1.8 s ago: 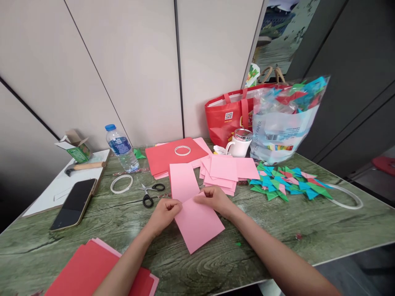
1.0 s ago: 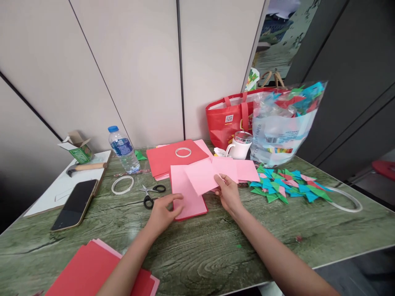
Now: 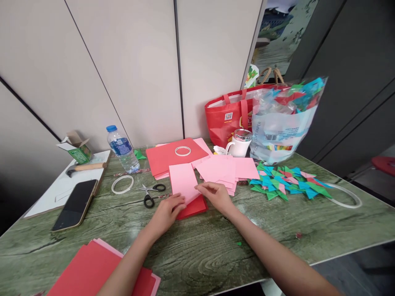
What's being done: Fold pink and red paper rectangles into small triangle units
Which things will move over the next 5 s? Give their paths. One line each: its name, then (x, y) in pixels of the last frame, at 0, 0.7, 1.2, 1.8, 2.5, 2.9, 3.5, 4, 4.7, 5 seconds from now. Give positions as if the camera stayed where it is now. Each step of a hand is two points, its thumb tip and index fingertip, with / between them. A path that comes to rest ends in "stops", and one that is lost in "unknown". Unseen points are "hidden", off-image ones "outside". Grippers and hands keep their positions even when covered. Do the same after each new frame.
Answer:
pink paper sheet: (185, 183) (181, 178) (183, 206) (190, 208) (189, 214) (190, 214) (190, 216) (191, 216) (189, 210) (189, 211)
left hand: (186, 207)/(190, 203) (161, 183)/(167, 184) (173, 190)/(181, 192) (182, 198)/(181, 190) (183, 202)/(184, 197) stops
right hand: (199, 188)/(197, 188) (203, 187)/(200, 185) (196, 199)/(197, 200) (198, 192)/(196, 184) (193, 202)/(192, 194) (193, 203)/(191, 195) (194, 203)/(190, 196) (194, 204)/(191, 196) (197, 195)/(197, 192) (197, 195)/(197, 191)

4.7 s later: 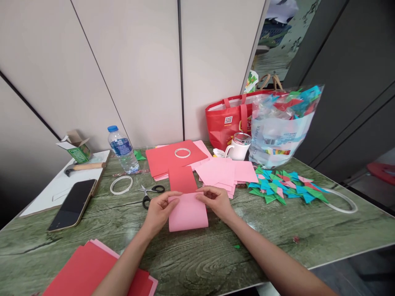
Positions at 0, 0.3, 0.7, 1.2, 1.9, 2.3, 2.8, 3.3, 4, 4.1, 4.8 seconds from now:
pink paper sheet: (188, 212) (189, 213) (189, 213) (190, 216) (192, 217) (192, 217) (192, 218) (191, 216) (191, 219) (192, 220) (190, 199)
left hand: (180, 201)/(182, 196) (181, 202)/(183, 197) (181, 202)/(183, 197) (183, 204)/(185, 199) (183, 203)/(184, 197) (182, 201)/(184, 197) (182, 201)/(183, 198) (182, 200)/(183, 197) (183, 202)/(184, 199) (184, 203)/(185, 201) (188, 207)/(184, 191)

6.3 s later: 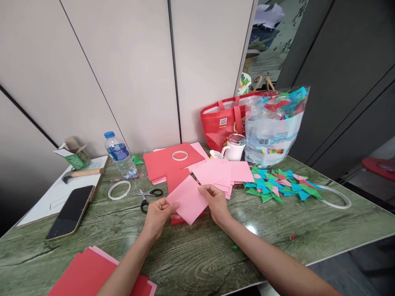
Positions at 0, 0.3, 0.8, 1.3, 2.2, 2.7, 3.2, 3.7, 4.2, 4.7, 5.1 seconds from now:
pink paper sheet: (188, 199) (188, 199) (189, 199) (189, 198) (190, 194) (188, 187) (190, 222) (192, 241) (186, 229) (184, 226) (188, 225)
left hand: (180, 203)/(179, 202) (180, 204)/(180, 202) (178, 203)/(176, 207) (185, 206)/(187, 212) (194, 215)/(195, 225) (178, 200)/(182, 200) unknown
right hand: (200, 188)/(199, 190) (200, 188)/(199, 191) (199, 188)/(199, 191) (201, 187)/(200, 189) (203, 186)/(202, 187) (201, 187)/(201, 189) (195, 196)/(194, 186) (191, 215)/(190, 217) (197, 201)/(197, 203) (194, 199)/(195, 202) (191, 202)/(195, 207)

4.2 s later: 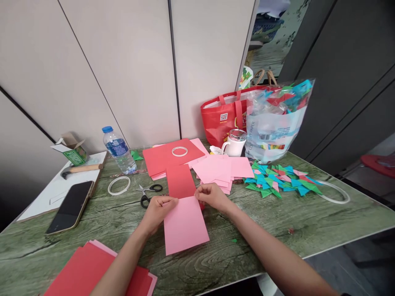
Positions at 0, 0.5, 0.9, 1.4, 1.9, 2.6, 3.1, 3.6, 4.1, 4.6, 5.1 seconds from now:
pink paper sheet: (185, 224) (183, 221) (188, 221) (206, 180) (208, 172) stops
red paper sheet: (181, 183) (181, 183) (181, 183) (181, 183) (183, 190) (178, 181) (182, 196) (187, 206) stops
left hand: (179, 201)/(178, 212) (177, 201)/(180, 205) (177, 202)/(181, 206) (172, 197)/(174, 199) (186, 218)/(185, 200) (158, 183)/(161, 185) (175, 200)/(172, 183) (179, 199)/(177, 182) (178, 199)/(177, 187) (176, 196)/(177, 191) (177, 195)/(176, 191)
right hand: (196, 197)/(197, 199) (194, 194)/(195, 198) (190, 197)/(194, 202) (218, 171)/(217, 174) (213, 175)/(214, 173) (194, 193)/(190, 192) (195, 189)/(195, 191) (194, 192)/(194, 191) (195, 191)/(190, 188) (191, 197)/(189, 189) (191, 196)/(188, 189)

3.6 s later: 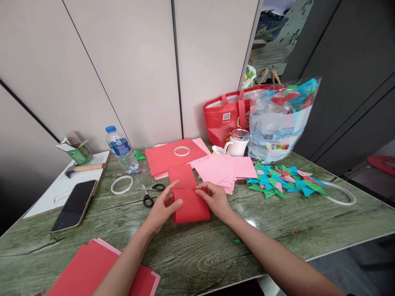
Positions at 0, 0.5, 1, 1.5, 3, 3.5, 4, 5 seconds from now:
left hand: (182, 199)/(179, 182) (181, 198)/(179, 186) (179, 195)/(179, 191) (179, 194)/(178, 190) (188, 207)/(179, 182) (181, 198)/(180, 187) stops

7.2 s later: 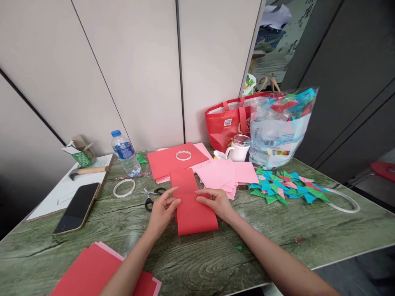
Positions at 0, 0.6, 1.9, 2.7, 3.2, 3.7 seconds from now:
red paper sheet: (196, 214) (192, 213) (192, 212) (191, 218) (193, 202) (191, 199)
left hand: (182, 200)/(181, 189) (182, 202)/(183, 201) (181, 202)/(184, 205) (182, 201)/(184, 201) (171, 191)/(179, 188) (192, 207)/(190, 203)
right hand: (197, 198)/(194, 194) (198, 201)/(194, 197) (198, 199)/(195, 195) (194, 204)/(192, 201) (202, 191)/(199, 190) (203, 189)/(200, 187)

